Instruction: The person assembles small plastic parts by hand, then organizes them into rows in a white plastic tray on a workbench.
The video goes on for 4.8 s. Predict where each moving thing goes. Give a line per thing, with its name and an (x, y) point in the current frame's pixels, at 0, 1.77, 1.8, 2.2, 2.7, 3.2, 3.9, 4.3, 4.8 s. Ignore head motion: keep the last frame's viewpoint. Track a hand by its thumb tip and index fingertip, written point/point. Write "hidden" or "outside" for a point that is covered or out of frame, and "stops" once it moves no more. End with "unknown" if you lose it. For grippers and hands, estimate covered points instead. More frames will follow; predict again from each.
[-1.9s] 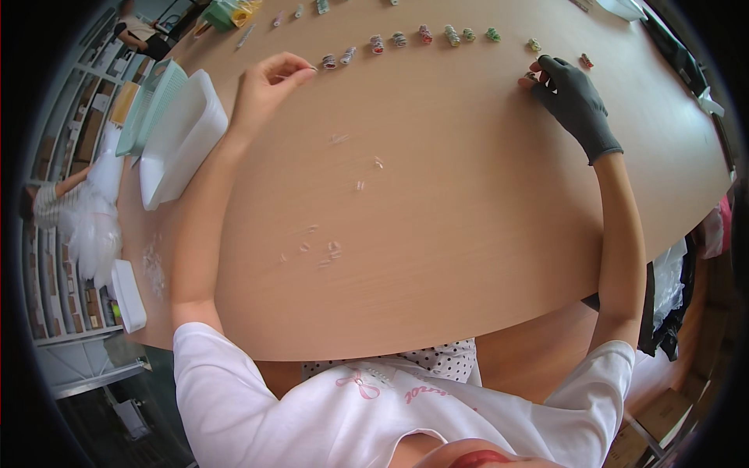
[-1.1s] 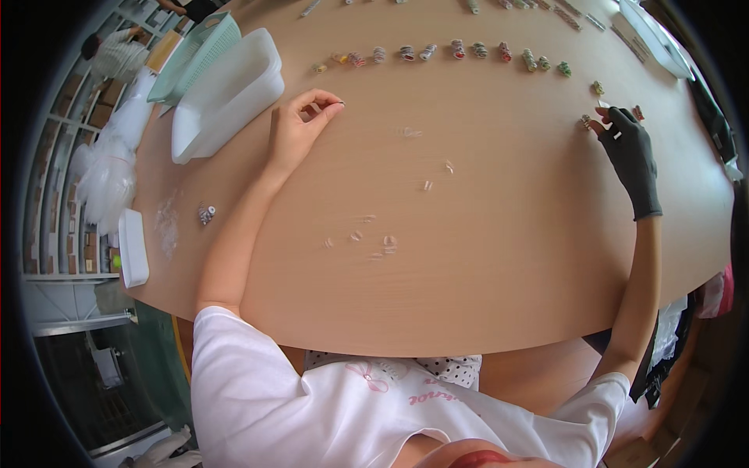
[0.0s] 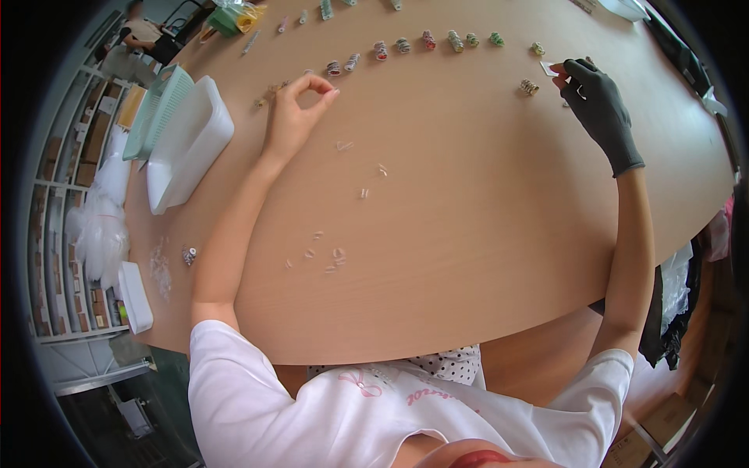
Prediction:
small white card: (548, 69) (558, 71) (561, 73) (554, 88) (549, 68) stops
pink stack of small parts: hidden (295, 87) (299, 87) (285, 90) (298, 85) (300, 85) (289, 95) (282, 101) (281, 106)
orange stack of small parts: (275, 90) hidden hidden hidden hidden hidden (269, 99) (265, 107) hidden
left hand: (334, 94)/(327, 92) (310, 93)/(303, 82) (310, 96)/(304, 85) (301, 93)/(295, 67) (304, 89)/(306, 69) (315, 86)/(316, 78) (281, 95)/(283, 77) (257, 100)/(261, 79) (291, 104)/(294, 96)
right hand: (564, 82)/(557, 73) (572, 83)/(565, 71) (573, 85)/(567, 74) (539, 94)/(535, 70) (348, 83)/(342, 60) (330, 89)/(333, 78) (294, 89)/(306, 79) (297, 103)/(308, 92) (299, 104)/(311, 94)

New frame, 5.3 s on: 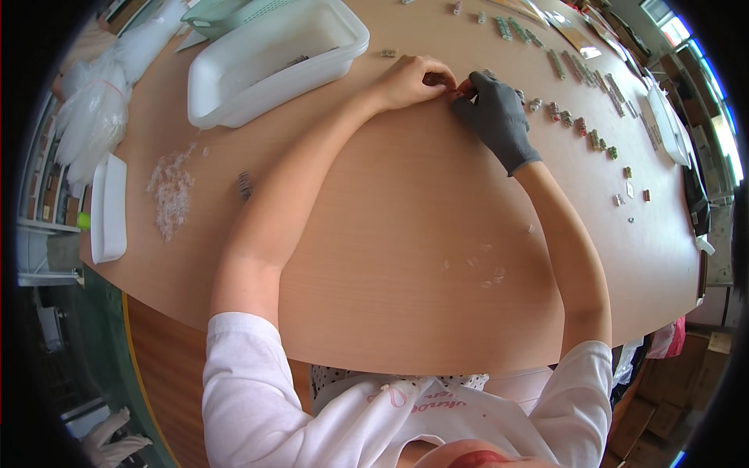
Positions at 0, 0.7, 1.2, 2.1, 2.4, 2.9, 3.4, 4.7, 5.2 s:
left hand: (448, 91)/(454, 86) (434, 88)/(447, 86) (426, 71)/(443, 55) (379, 61)/(397, 54) (367, 59)/(390, 46) (522, 163)/(532, 144) (430, 303)/(469, 275) (367, 241)/(392, 215) (323, 252)/(304, 239)
right hand: (456, 97)/(465, 93) (462, 79)/(470, 73) (454, 93)/(456, 74) (556, 157)/(559, 135) (628, 222)/(629, 213) (625, 220)/(625, 217) (633, 219)/(634, 216) (620, 173)/(621, 176) (620, 179)/(624, 186)

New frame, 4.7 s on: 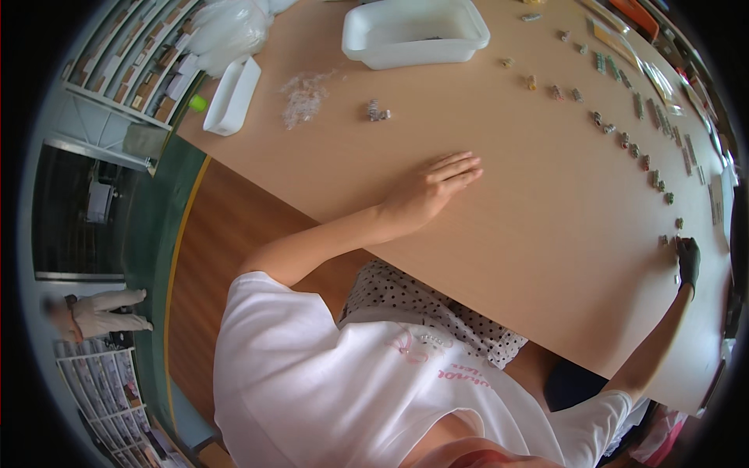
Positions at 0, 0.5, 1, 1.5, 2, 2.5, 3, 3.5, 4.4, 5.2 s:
mixed stack of small parts: (377, 112) (377, 112) (377, 112) (377, 112) (412, 124) (505, 178) (515, 174) (512, 178) (512, 170) (510, 161)
left hand: (458, 186)/(484, 173) (421, 179)/(411, 163) (334, 94)/(328, 85) (360, 110)/(386, 99) (389, 120)/(411, 112) (475, 168)/(496, 161) (491, 175)/(508, 167) (502, 188)/(516, 179) (510, 183)/(514, 170) (513, 175)/(512, 166)
right hand: (682, 246)/(683, 250) (680, 251)/(682, 260) (699, 291)/(696, 301) (676, 307)/(679, 300) (681, 287)/(682, 281) (685, 250)/(686, 254) (643, 169)/(645, 161) (587, 117)/(583, 101) (531, 198)/(537, 188) (525, 181)/(527, 173)

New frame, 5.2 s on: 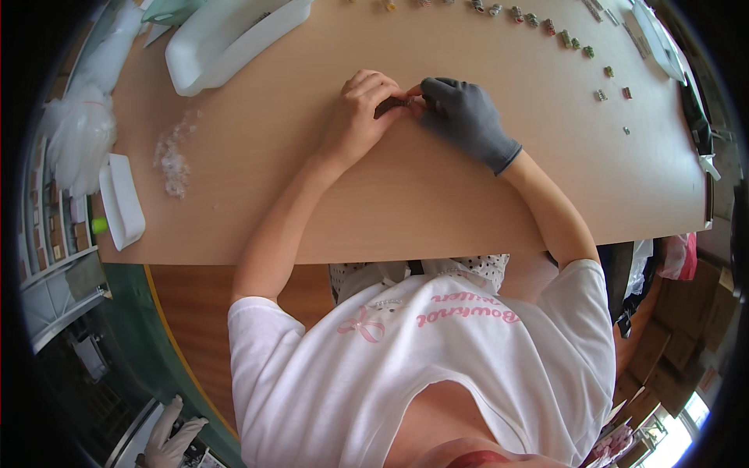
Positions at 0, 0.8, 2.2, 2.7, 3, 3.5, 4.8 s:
mixed stack of small parts: (393, 104) (392, 112) (374, 117) (369, 125) (361, 126) (369, 121) (359, 118)
small cream part: hidden hidden (493, 117) (513, 102) stops
small gray part: hidden hidden hidden hidden (465, 185) (508, 135) (508, 140)
left hand: (404, 108)/(399, 101) (406, 112)/(407, 104) (387, 118)/(380, 111) (382, 127)/(389, 113) (380, 128)/(385, 116) (379, 127)/(390, 109) (378, 122)/(376, 111)
right hand: (420, 108)/(418, 97) (492, 96)/(504, 101) (496, 123)/(498, 114) (407, 130)/(407, 108) (481, 135)/(478, 121) (509, 145)/(515, 132) (425, 126)/(426, 118)

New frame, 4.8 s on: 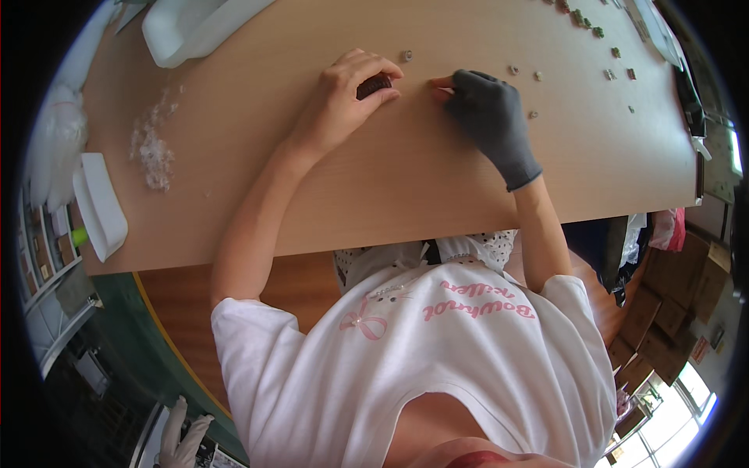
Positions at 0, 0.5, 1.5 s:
mixed stack of small parts: (373, 85) (372, 83) (343, 96)
small yellow part: (434, 88) (481, 74) (481, 74)
small red part: hidden (388, 82) (449, 73)
left hand: (394, 89)/(395, 77) (389, 90)/(392, 68) (364, 103)/(368, 79)
right hand: (445, 96)/(445, 87) (393, 88)/(396, 81) (392, 103)/(394, 86)

